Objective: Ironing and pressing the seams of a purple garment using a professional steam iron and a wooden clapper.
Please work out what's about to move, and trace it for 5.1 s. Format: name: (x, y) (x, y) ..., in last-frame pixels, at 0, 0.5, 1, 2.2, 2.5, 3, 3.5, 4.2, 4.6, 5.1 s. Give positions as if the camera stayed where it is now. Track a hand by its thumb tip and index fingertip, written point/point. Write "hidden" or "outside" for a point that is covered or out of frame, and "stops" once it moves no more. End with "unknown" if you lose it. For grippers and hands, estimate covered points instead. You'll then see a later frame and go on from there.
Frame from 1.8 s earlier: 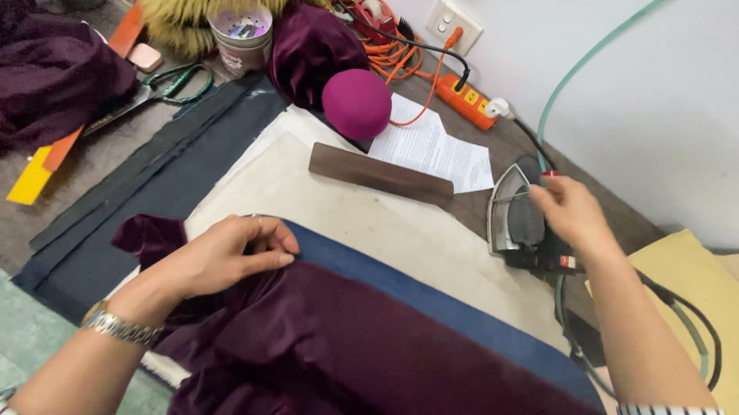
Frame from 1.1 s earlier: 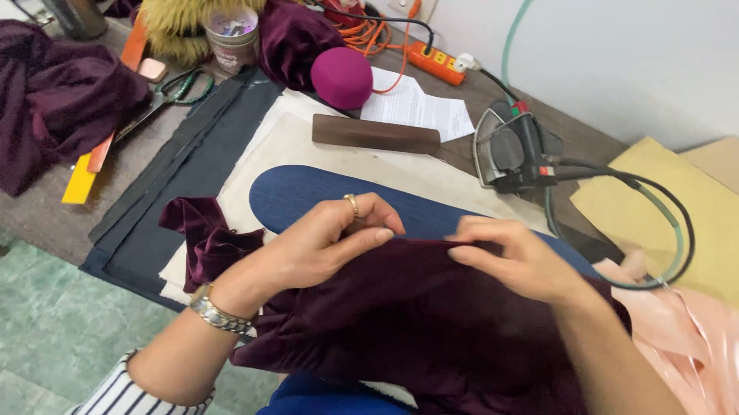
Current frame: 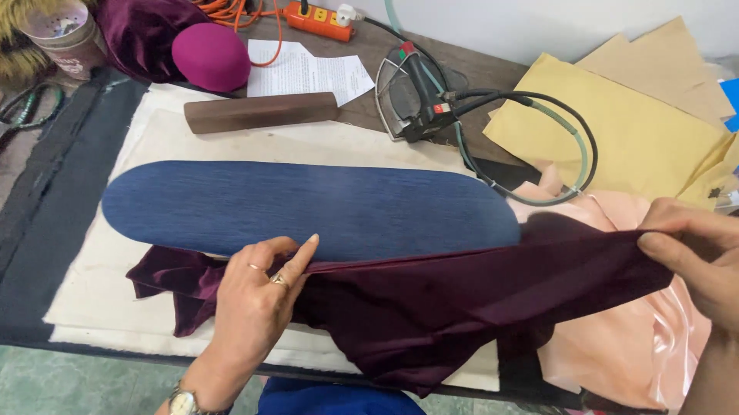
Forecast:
steam iron: (413, 98) (413, 98) (413, 98) (431, 98) (525, 123) (493, 252) (397, 219) (530, 221) (465, 115) (414, 105)
dark purple garment: (421, 311) (448, 318) (409, 281) (414, 258) (409, 276) (377, 289) (374, 296) (380, 281) (357, 260) (328, 261)
left hand: (302, 264)/(314, 237) (263, 293)/(276, 285) (301, 201)/(282, 214) (314, 200)/(285, 207) (306, 205)/(276, 224) (307, 202)/(276, 217) (265, 228)/(250, 222) (259, 229)/(245, 232) (261, 234)/(247, 238) (264, 229)/(255, 236)
right hand: (644, 238)/(640, 248) (627, 280)/(622, 286) (512, 227)/(520, 241) (423, 65)/(437, 79) (525, 82)/(569, 121) (497, 248)/(516, 245) (367, 211)/(427, 210) (529, 186)/(566, 209) (450, 72)/(470, 92) (410, 78)/(430, 85)

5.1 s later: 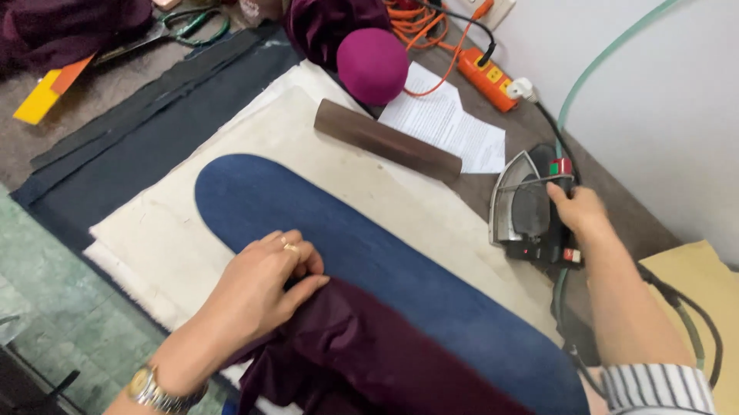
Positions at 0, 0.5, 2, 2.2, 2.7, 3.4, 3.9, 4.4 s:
dark purple garment: (369, 357) outside outside outside outside outside outside outside
left hand: (326, 279)/(313, 279) (376, 322)/(359, 325) outside outside outside/(415, 395) (486, 362)/(465, 353) (467, 343)/(441, 335) (457, 348)/(440, 330)
right hand: (549, 183)/(563, 201) (411, 364)/(408, 347) outside outside outside outside outside (613, 304)/(612, 299)

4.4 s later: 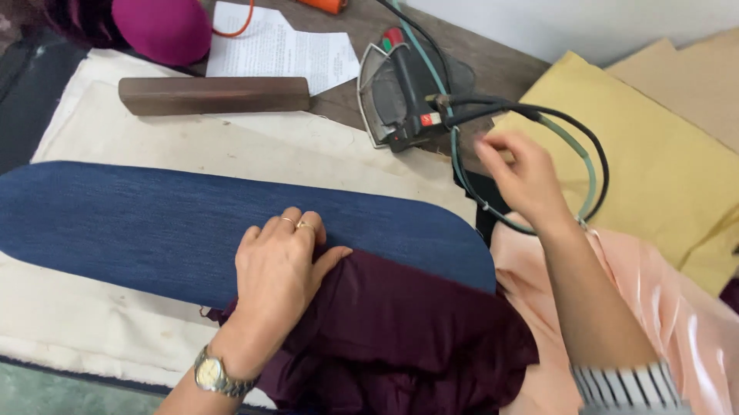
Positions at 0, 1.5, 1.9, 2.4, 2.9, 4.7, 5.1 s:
steam iron: (397, 92) (490, 293) (467, 283) (479, 151) (403, 103) stops
dark purple garment: (393, 334) (381, 353) (372, 349) (372, 315) (345, 290) hidden (307, 370)
round magenta pressing cushion: (162, 25) (162, 25) (162, 25) (162, 25) (162, 25) (185, 27) (370, 177)
left hand: (341, 255)/(316, 246) (332, 258)/(322, 265) (309, 269)/(306, 265) (321, 261)/(301, 258) (322, 261)/(306, 269) (254, 260)/(253, 268) (276, 381)/(261, 388)
right hand: (475, 146)/(476, 143) (494, 307)/(550, 294) (469, 299)/(535, 275) (464, 89)/(484, 122) (399, 63)/(409, 86) (140, 36)/outside (347, 229)/(356, 108)

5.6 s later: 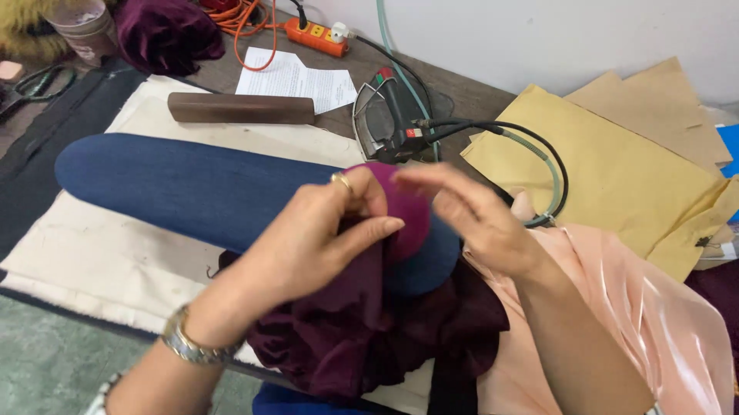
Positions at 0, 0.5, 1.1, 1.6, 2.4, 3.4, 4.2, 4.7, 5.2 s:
steam iron: (388, 118) (388, 118) (388, 118) (388, 118) (388, 118) (388, 118) (387, 120) (458, 104) (504, 217)
dark purple garment: (358, 323) (354, 316) (376, 310) (367, 309) (372, 300) (372, 279) (366, 240) (366, 250) (358, 268)
left hand: (402, 223)/(375, 227) (411, 191)/(385, 193) (354, 241)/(353, 237) (332, 224)/(323, 236) (340, 245)/(333, 248) (339, 197)/(327, 214) (340, 195)/(317, 209) (335, 192)/(321, 205) (332, 193)/(321, 209)
right hand: (422, 212)/(393, 183) (383, 259)/(397, 237) (493, 246)/(481, 246) (451, 234)/(464, 251) (443, 240)/(447, 254) (433, 204)/(436, 229) (377, 94)/(389, 103) (451, 48)/(473, 87) (512, 188)/(524, 188)

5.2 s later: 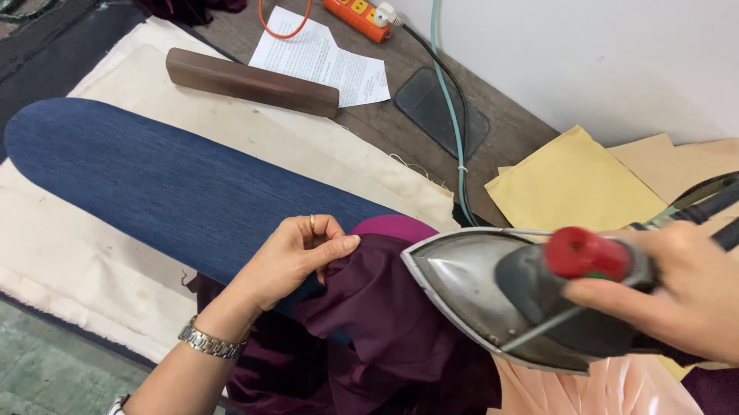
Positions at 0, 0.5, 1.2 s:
steam iron: (537, 297) (489, 254) (517, 258)
left hand: (356, 240)/(338, 255) (337, 234)/(331, 251) (258, 240)/(260, 262)
right hand: (567, 286)/(577, 284) (475, 220)/(570, 216) (507, 213)/(570, 235)

